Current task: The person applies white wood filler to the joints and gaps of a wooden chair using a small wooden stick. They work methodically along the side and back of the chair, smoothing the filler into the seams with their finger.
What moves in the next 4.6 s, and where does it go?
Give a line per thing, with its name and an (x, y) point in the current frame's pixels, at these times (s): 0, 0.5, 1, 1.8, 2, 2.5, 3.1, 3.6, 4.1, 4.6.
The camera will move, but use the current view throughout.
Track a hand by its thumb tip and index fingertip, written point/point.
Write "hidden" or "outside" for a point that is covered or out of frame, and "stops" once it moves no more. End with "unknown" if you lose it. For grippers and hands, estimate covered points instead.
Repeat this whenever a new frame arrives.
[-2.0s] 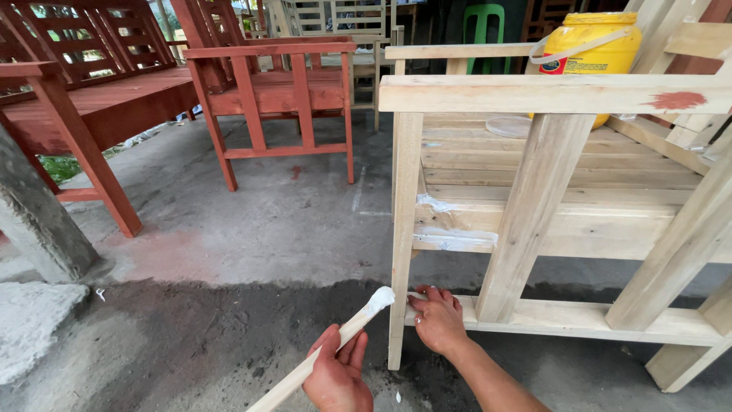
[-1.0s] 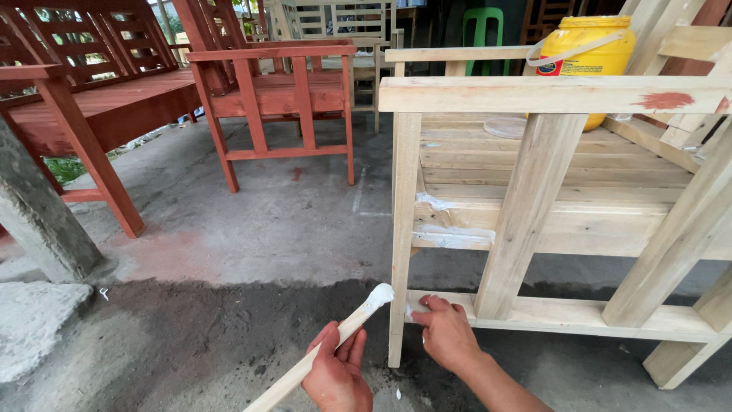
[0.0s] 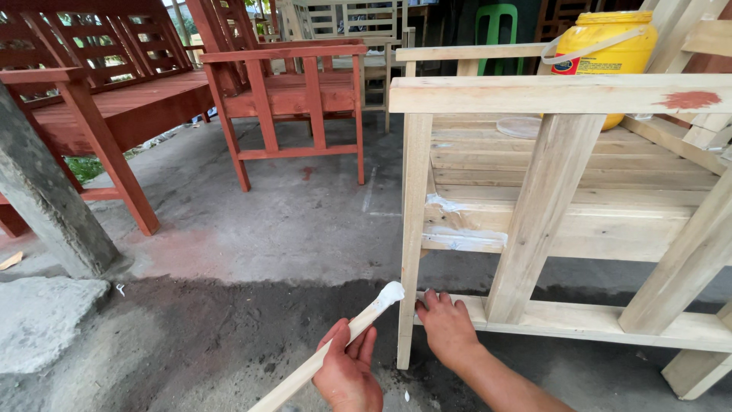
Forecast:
wooden stick tipped with white filler: (323, 355) (325, 362) (312, 381) outside outside outside outside outside (291, 408) (283, 411)
left hand: (340, 329)/(342, 322) (352, 328)/(354, 321) (353, 337)/(353, 329) (353, 350)/(349, 342) (350, 357)/(347, 350) (343, 364)/(339, 357) (347, 364)/(344, 357) (354, 355)/(351, 347) (353, 352)/(350, 343) (354, 345)/(352, 339)
right hand: (435, 324)/(421, 306) (436, 338)/(419, 314) (438, 347)/(411, 320) (433, 382)/(409, 364) (434, 397)/(409, 382) (435, 410)/(408, 382) (431, 408)/(416, 390) (432, 323)/(422, 299) (423, 306)/(419, 280) (423, 308)/(410, 277)

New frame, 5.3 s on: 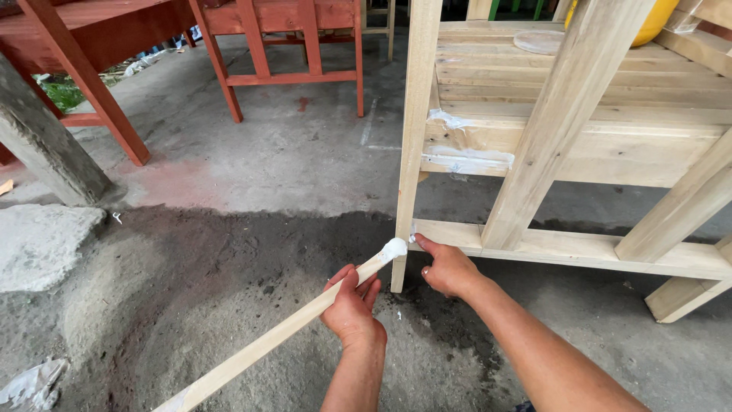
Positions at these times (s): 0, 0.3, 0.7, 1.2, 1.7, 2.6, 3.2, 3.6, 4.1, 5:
wooden stick tipped with white filler: (286, 327) (284, 327) (281, 326) (278, 325) (277, 323) (280, 319) (329, 303) (397, 295) (476, 287) (609, 256)
left hand: (352, 273)/(349, 266) (351, 271)/(349, 264) (351, 270)/(348, 263) (350, 268)/(347, 261) (347, 267)/(344, 261) (347, 265)/(345, 259) (383, 265)/(381, 257) (452, 271)/(451, 266) (538, 275)/(535, 271) (635, 240)/(627, 234)
right hand: (426, 271)/(414, 233) (429, 277)/(417, 237) (437, 280)/(417, 240) (441, 280)/(414, 241) (443, 288)/(415, 248) (437, 282)/(401, 253) (450, 293)/(434, 270) (537, 293)/(535, 272) (621, 298)/(619, 277) outside

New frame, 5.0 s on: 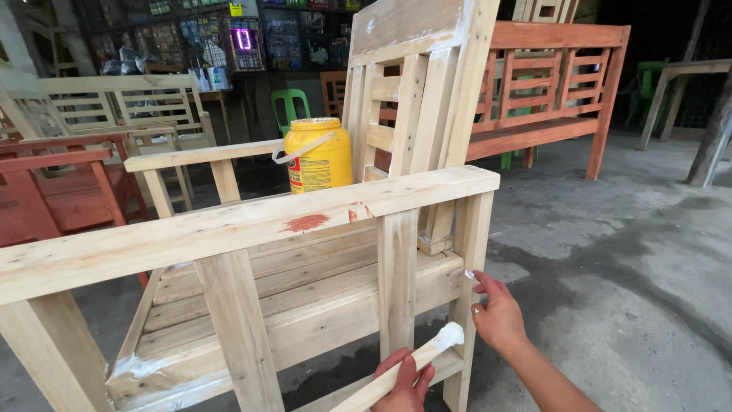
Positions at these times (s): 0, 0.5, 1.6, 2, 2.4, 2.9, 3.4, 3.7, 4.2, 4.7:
wooden stick tipped with white filler: (398, 372) (402, 367) (390, 360) (391, 359) (391, 358) (390, 356) (378, 348) (381, 339) (400, 330) (362, 353)
left hand: (407, 349)/(403, 343) (397, 346)/(395, 343) (401, 338)/(395, 333) (402, 336)/(398, 333) (393, 337)/(394, 331) (397, 334)/(393, 331) (404, 318)/(397, 311) (401, 307)/(394, 301) (404, 306)/(397, 301) (410, 307)/(406, 300)
right hand: (476, 307)/(474, 272) (473, 311)/(471, 269) (473, 319)/(450, 305) (474, 315)/(455, 299) (454, 268)/(453, 240) (446, 255)/(449, 229) (453, 266)/(444, 242) (453, 267)/(446, 242) (460, 270)/(456, 242) (461, 260)/(458, 242)

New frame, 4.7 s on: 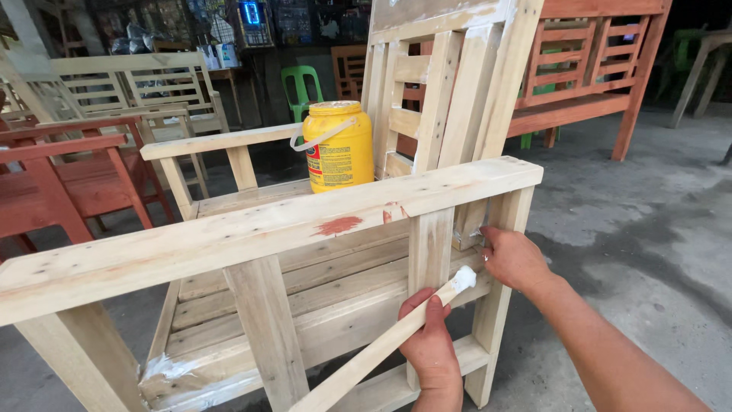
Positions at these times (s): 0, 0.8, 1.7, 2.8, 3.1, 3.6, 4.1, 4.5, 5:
wooden stick tipped with white filler: (384, 344) (384, 339) (392, 337) stops
left hand: (433, 299)/(429, 292) (429, 298)/(423, 291) (437, 296)/(430, 287) (435, 314)/(428, 305) (433, 314)/(426, 306) (432, 315)/(426, 308) (431, 314)/(423, 307) (428, 314)/(422, 306) (425, 316)/(419, 307)
right hand: (486, 251)/(482, 231) (481, 254)/(471, 235) (496, 304)/(482, 287) (488, 256)/(494, 228) (484, 259)/(487, 229) (480, 254)/(483, 243) (491, 261)/(489, 241) (485, 255)/(482, 234) (488, 261)/(486, 237)

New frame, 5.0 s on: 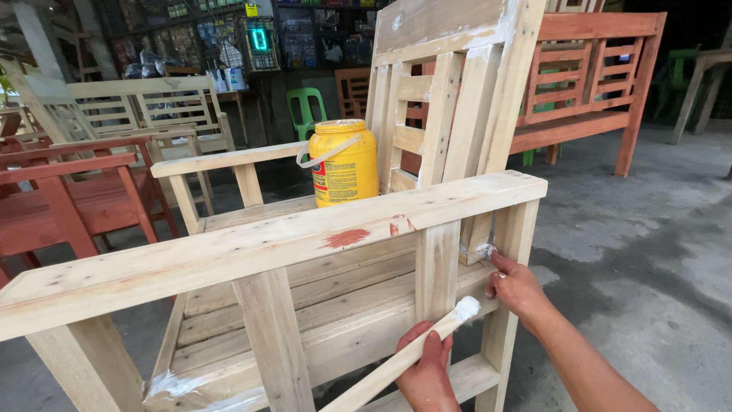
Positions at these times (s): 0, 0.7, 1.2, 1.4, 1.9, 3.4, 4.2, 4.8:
right hand: (495, 276)/(492, 252) (488, 281)/(482, 262) (506, 279)/(492, 268) (514, 308)/(491, 289) (506, 279)/(496, 261) (488, 274)/(478, 268) (499, 277)/(487, 261) (504, 273)/(496, 258)

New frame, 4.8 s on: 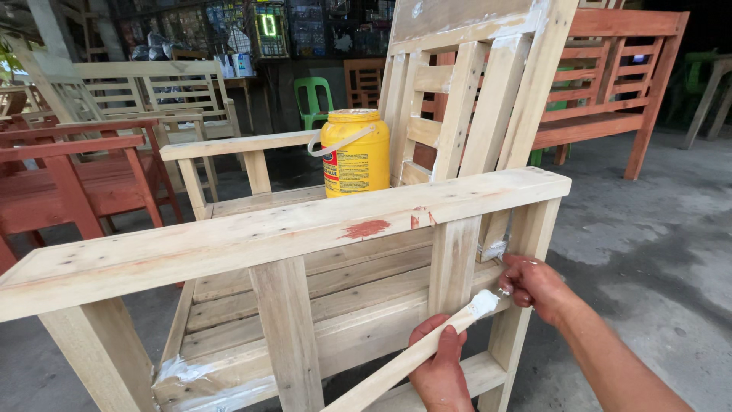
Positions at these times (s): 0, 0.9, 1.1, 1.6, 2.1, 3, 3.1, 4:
right hand: (513, 272)/(505, 257) (510, 260)/(502, 239) (510, 271)/(509, 250) (511, 276)/(498, 253) (509, 274)/(503, 243) (505, 262)/(507, 238) (504, 263)/(505, 241) (500, 272)/(493, 268)

